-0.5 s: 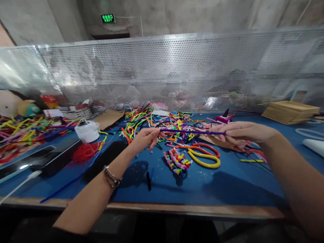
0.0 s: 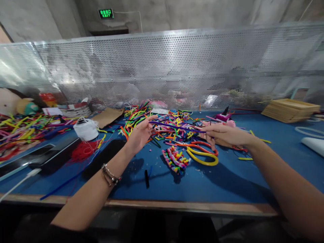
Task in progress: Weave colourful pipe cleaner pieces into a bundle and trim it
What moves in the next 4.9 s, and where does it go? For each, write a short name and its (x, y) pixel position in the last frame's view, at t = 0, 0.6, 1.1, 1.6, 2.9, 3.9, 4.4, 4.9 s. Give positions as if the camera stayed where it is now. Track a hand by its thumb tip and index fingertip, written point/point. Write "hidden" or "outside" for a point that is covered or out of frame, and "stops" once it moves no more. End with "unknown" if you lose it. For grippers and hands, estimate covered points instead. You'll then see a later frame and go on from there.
dark blue pipe cleaner: (178, 128) (171, 133) (183, 152) (178, 123) hidden hidden hidden hidden
left hand: (151, 120)/(151, 129) (142, 113)/(142, 127) (158, 136)/(139, 149) (148, 128)/(145, 138) unknown
right hand: (206, 135)/(198, 139) (200, 145)/(205, 152) (216, 157)/(222, 165) (206, 122)/(211, 135) (194, 146)/(197, 153) stops

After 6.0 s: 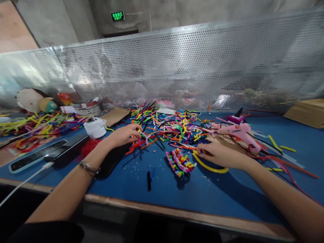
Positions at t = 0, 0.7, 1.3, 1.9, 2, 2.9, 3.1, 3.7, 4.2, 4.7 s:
hot pink pipe cleaner strand: hidden (155, 131) (154, 138) (155, 132) (156, 133) (160, 135) (157, 141) (166, 146) (168, 145) (174, 151)
left hand: (139, 138)/(139, 142) (150, 131)/(153, 133) (154, 138)/(151, 143) (155, 131)/(155, 134) (157, 133)/(156, 135) (161, 134)/(160, 139) (160, 135)/(160, 139) (174, 139)/(172, 148) (174, 141)/(169, 148) (181, 152)/(171, 155)
right hand: (201, 152)/(202, 156) (200, 152)/(203, 158) (173, 132)/(174, 129) (183, 126)/(184, 122) (185, 125)/(186, 121) (181, 123)/(183, 119) (185, 119)/(183, 119) (186, 140)/(179, 139) (186, 142)/(180, 142) (185, 152)/(184, 155)

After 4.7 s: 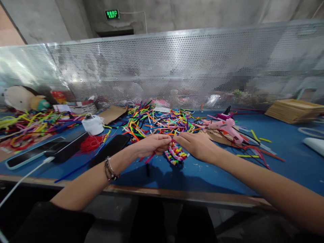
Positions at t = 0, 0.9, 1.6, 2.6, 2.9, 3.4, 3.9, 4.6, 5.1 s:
hot pink pipe cleaner strand: (170, 141) (173, 151) (179, 145) (178, 153) (176, 155) (177, 158) (181, 151) (180, 153) (183, 150)
left hand: (175, 141)/(167, 145) (176, 151)/(171, 156) (175, 151)/(172, 158) (174, 154)/(170, 162) (178, 155)/(170, 160) (180, 156)/(171, 161) (179, 155)/(172, 162) (176, 150)/(170, 156) (178, 154)/(173, 164)
right hand: (179, 142)/(178, 145) (180, 151)/(177, 158) (179, 144)/(185, 154) (183, 158)/(180, 164) (185, 162)/(176, 164) (183, 161)/(186, 167) (183, 149)/(182, 147) (182, 157)/(184, 166) (183, 144)/(191, 156)

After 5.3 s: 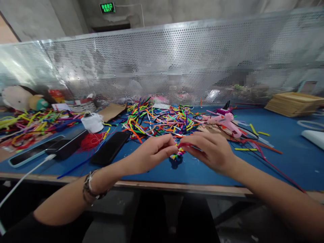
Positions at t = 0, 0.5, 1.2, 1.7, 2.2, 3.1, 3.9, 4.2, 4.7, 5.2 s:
hot pink pipe cleaner strand: (181, 145) (178, 142) (174, 148) (178, 145) (177, 158) (182, 155) (169, 189) (165, 186) (178, 173) (185, 163)
left hand: (178, 148)/(170, 156) (172, 144)/(167, 149) (169, 154)/(165, 159) (171, 148)/(169, 154) (178, 154)/(170, 174) (174, 153)/(177, 149) (179, 175)/(168, 186) (178, 176)/(170, 187) (181, 178)/(165, 179) (179, 160)/(169, 166)
right hand: (184, 144)/(181, 142) (179, 141)/(183, 150) (181, 153)/(181, 158) (177, 144)/(189, 157) (185, 162)/(184, 165) (184, 153)/(201, 169) (189, 169)/(180, 163) (188, 164)/(180, 160) (187, 171)/(192, 172) (188, 158)/(206, 176)

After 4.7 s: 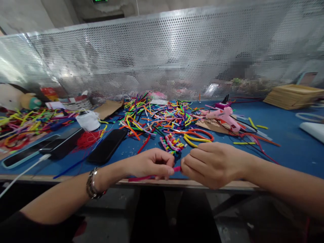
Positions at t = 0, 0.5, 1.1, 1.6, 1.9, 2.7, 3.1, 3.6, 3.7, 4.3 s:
hot pink pipe cleaner strand: (176, 169) (183, 160) (162, 181) (181, 170) (177, 164) (181, 173) (178, 162) (168, 157) (168, 153) (172, 135)
left hand: (179, 175)/(162, 177) (176, 157)/(166, 164) (181, 170)/(163, 188) (175, 170)/(165, 176) (174, 167)/(163, 172) (177, 175)/(168, 181) (171, 163)/(169, 161) (162, 156)/(162, 160) (161, 154)/(160, 159) (160, 139)/(159, 141)
right hand: (185, 168)/(190, 169) (185, 155)/(204, 173) (191, 168)/(182, 162) (184, 166)/(202, 178) (181, 162)/(192, 175) (182, 174)/(194, 195) (179, 159)/(196, 188) (180, 161)/(176, 159) (182, 156)/(177, 156) (177, 111)/(173, 106)

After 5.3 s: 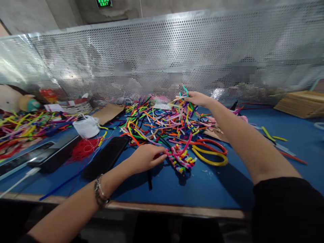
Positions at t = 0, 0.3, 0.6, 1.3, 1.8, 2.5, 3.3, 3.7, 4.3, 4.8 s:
hot pink pipe cleaner strand: (181, 152) (185, 157) (185, 157) (181, 150) (178, 150) (177, 149) (187, 159) (184, 160) (185, 164) (188, 160)
pink pipe cleaner: (181, 111) (180, 112) (182, 110) (176, 105) (180, 126) (189, 151) (190, 160) (191, 162) (189, 167) (191, 158)
left hand: (166, 156)/(164, 159) (169, 160)/(167, 164) (169, 160)/(167, 165) (168, 155)/(169, 162) (168, 154)/(160, 161) (173, 155)/(171, 160) (190, 163)/(188, 170) (188, 164)/(176, 169) (189, 164)/(179, 172) (186, 161)/(178, 169)
right hand: (184, 100)/(182, 102) (184, 103)/(180, 100) (184, 101)/(181, 98) (174, 100)/(172, 100) (183, 126)/(176, 127) (188, 153)/(188, 159) (191, 159)/(187, 161) (200, 161)/(187, 163) (196, 164)/(187, 161) (190, 153)/(197, 166)

